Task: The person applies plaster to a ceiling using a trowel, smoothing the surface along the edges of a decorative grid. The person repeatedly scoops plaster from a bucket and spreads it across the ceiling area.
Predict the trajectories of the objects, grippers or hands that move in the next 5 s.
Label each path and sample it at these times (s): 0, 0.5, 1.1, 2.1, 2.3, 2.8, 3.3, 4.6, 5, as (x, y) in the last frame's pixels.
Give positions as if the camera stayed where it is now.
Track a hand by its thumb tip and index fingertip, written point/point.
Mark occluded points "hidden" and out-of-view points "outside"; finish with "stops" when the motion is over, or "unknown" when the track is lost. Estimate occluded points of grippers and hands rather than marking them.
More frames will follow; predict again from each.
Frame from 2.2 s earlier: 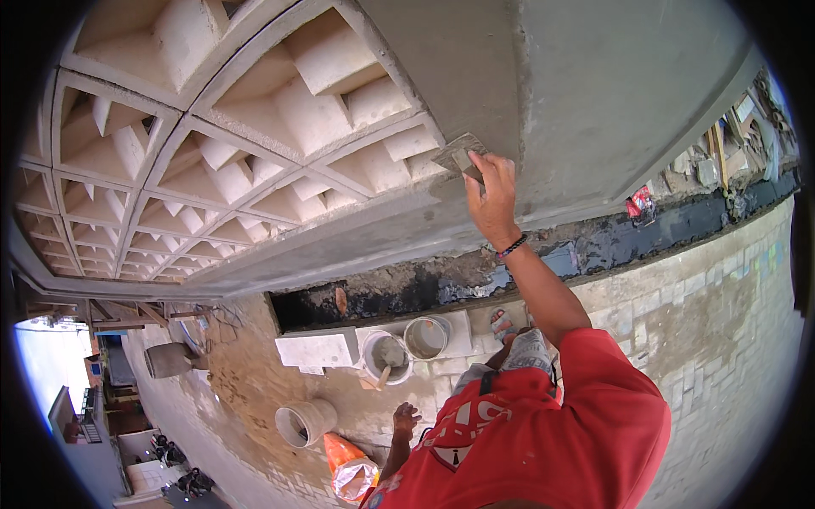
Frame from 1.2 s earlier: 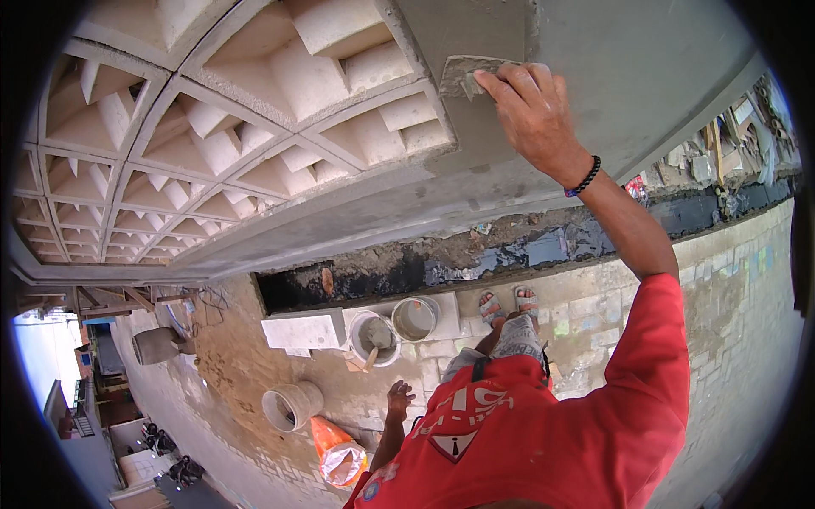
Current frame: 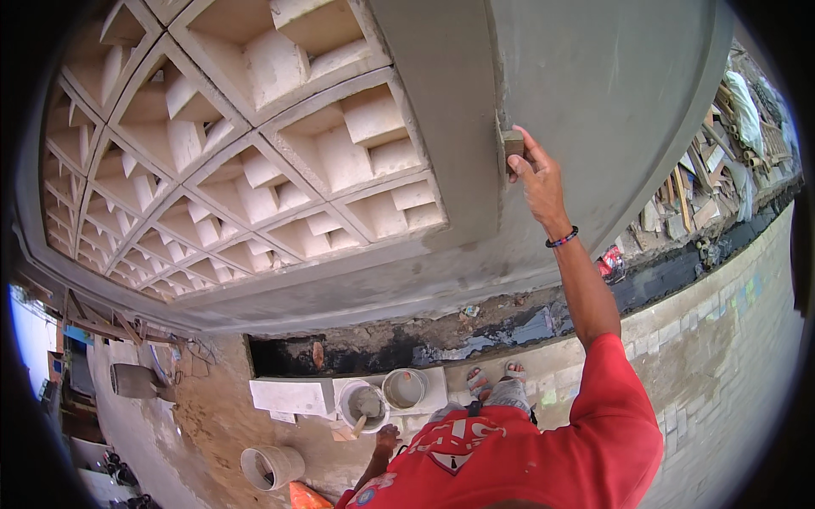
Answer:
small rectangular plastering trowel: (509, 148) (488, 81) (462, 31) (480, 222) (514, 139) (513, 82) (541, 119) (481, 165) (436, 39)
left hand: (399, 432)/(400, 424) (392, 410)/(392, 407) (399, 425)/(397, 416) (410, 415)/(408, 409) (406, 426)/(406, 418) (413, 412)/(412, 407) (413, 414)/(409, 406) (274, 195)/(255, 177) (258, 49)/(198, 30)
right hand: (512, 156)/(513, 128) (515, 99)/(507, 71) (503, 41)/(467, 11) (495, 229)/(475, 216) (521, 152)/(515, 114) (514, 91)/(515, 59) (544, 120)/(542, 88) (510, 160)/(482, 150) (477, 55)/(450, 33)

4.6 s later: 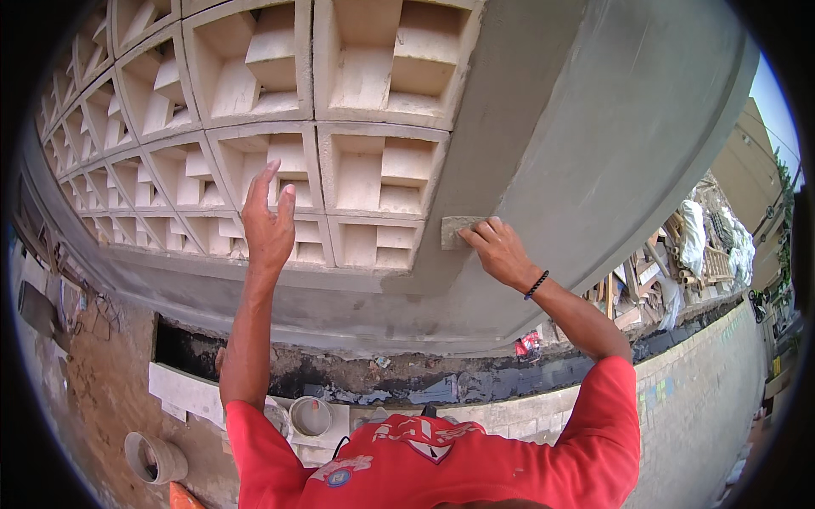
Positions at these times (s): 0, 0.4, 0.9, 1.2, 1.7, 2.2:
small rectangular plastering trowel: (463, 232) (484, 128) (465, 202) (442, 248) (468, 278) (441, 237)
left hand: (291, 189)/(278, 163) (360, 58)/(337, 7) (360, 55)/(328, 8) (370, 50)/(336, 3) (373, 54)/(340, 6) (387, 52)/(348, 2)
right hand: (486, 235)/(470, 220) (504, 152)/(497, 129) (480, 226)/(473, 205) (459, 261)/(444, 247) (473, 281)/(468, 269) (459, 253)/(446, 239)

